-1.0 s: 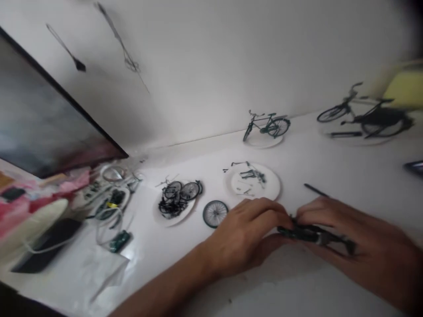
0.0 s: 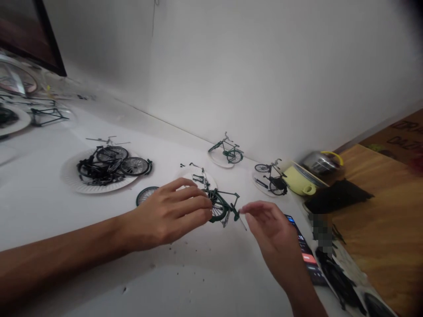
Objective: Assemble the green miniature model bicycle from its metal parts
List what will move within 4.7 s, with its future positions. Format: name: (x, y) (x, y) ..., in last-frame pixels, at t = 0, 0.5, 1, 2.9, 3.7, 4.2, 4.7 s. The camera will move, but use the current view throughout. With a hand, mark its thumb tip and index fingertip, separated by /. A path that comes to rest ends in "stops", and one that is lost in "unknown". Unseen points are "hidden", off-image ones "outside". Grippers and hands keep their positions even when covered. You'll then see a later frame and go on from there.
green model bicycle frame with rear wheel: (220, 206) (223, 216) (223, 216) (241, 200) stops
white paper plate with a few small parts: (197, 180) (197, 180) (197, 180) (197, 180) (197, 180) (197, 180) (197, 190)
left hand: (204, 215)/(211, 221) (213, 234)/(203, 241) (209, 233)/(209, 233) unknown
right hand: (247, 216)/(249, 210) (231, 218)/(218, 219) (223, 216)/(219, 218) (240, 201)/(237, 201) (242, 198)/(238, 200) (239, 199)/(234, 201) (238, 199)/(236, 201)

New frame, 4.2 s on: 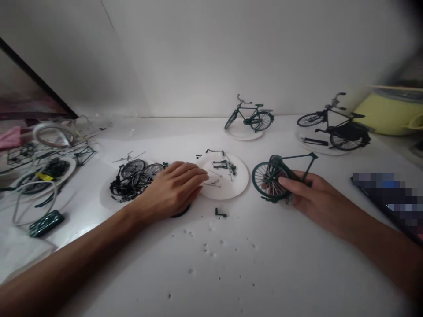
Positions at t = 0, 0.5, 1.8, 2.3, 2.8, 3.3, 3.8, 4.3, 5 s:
green model bicycle frame with rear wheel: (279, 177) (277, 178) (276, 179) (277, 180) (278, 180) (276, 180) (276, 181) (276, 181) (249, 264)
loose green spoked wheel: (179, 211) (179, 211) (179, 211) (179, 211) (174, 206) (184, 178) (185, 169) stops
white paper plate with a few small parts: (222, 176) (220, 180) (224, 188) stops
left hand: (200, 188)/(210, 181) (201, 197)/(210, 193) (203, 209)/(213, 206) (206, 224)/(209, 226) (181, 205)/(181, 194) (177, 192)/(180, 186) (193, 203)/(192, 205) (198, 208)/(197, 211) (235, 267)/(230, 244)
right hand: (277, 179)/(272, 182) (276, 179)/(275, 181) (272, 182)/(271, 188) (271, 183)/(268, 187) (273, 184)/(266, 185) (270, 183)/(265, 187) (272, 184)/(266, 190) (270, 186)/(267, 191) (250, 292)/(264, 280)

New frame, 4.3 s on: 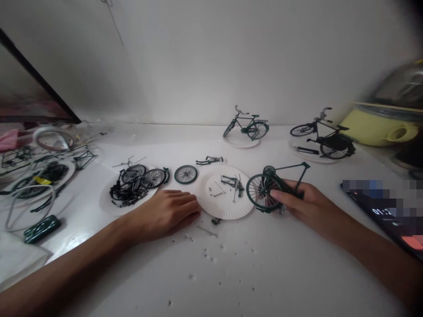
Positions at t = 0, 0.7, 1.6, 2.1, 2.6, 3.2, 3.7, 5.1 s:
green model bicycle frame with rear wheel: (272, 187) (250, 266) (260, 294) outside (258, 302) (271, 267) (260, 207) (246, 254)
left hand: (199, 213)/(197, 216) (236, 269)/(232, 247) (238, 267)/(230, 277) (233, 300)/(236, 311) (241, 282)/(247, 289) (221, 257)/(231, 240) (213, 239)/(220, 233) (220, 235)/(229, 232)
right hand: (267, 191)/(264, 196) (252, 294)/(264, 282) outside/(285, 302) outside outside (276, 282)/(275, 279) (258, 218)/(254, 219) (243, 261)/(240, 253)

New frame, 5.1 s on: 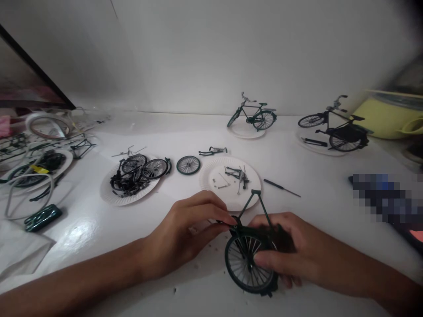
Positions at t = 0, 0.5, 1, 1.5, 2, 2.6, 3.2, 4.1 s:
green model bicycle frame with rear wheel: (252, 246) (255, 251) (290, 176) (293, 175) (265, 199) (248, 212) (245, 216) (245, 218)
small dark pedal crank: (223, 222) (226, 228) (193, 188) (190, 193) (187, 200) stops
thin silver metal rod: (211, 222) (211, 222) (211, 222) (218, 229) (226, 238) hidden hidden hidden
left hand: (227, 228)/(237, 224) (232, 234)/(240, 232) (197, 188)/(200, 187) (214, 224)/(215, 225) (219, 232)/(234, 236) (244, 259)/(249, 261) (240, 250)/(250, 257) (237, 246)/(247, 252)
right hand: (251, 254)/(246, 245) (251, 260)/(254, 254) (282, 184)/(284, 190) (279, 181)/(281, 182) (268, 196)/(260, 203) (255, 215)/(240, 199) (252, 216)/(241, 199) (252, 218)/(241, 200)

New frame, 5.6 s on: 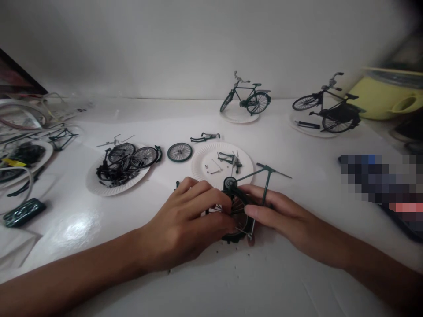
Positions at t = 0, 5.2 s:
green model bicycle frame with rear wheel: (238, 206) (286, 152)
right hand: (243, 201)/(233, 185) (278, 163)/(269, 161)

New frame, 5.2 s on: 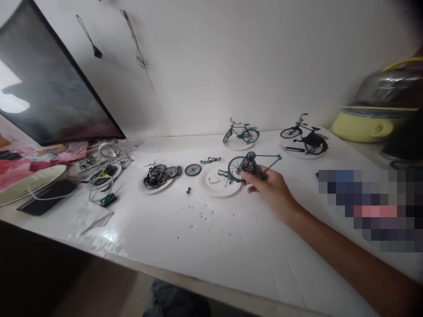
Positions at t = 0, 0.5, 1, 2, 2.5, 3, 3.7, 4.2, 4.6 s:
green model bicycle frame with rear wheel: (249, 166) (247, 168) (252, 168) (250, 169) (243, 174) (241, 175) (240, 178) stops
right hand: (241, 172)/(243, 173) (237, 173)/(241, 172) (239, 173)/(246, 170) (240, 173)/(245, 172) (239, 176)/(238, 175) (238, 178)/(237, 178) (235, 181)/(234, 180) stops

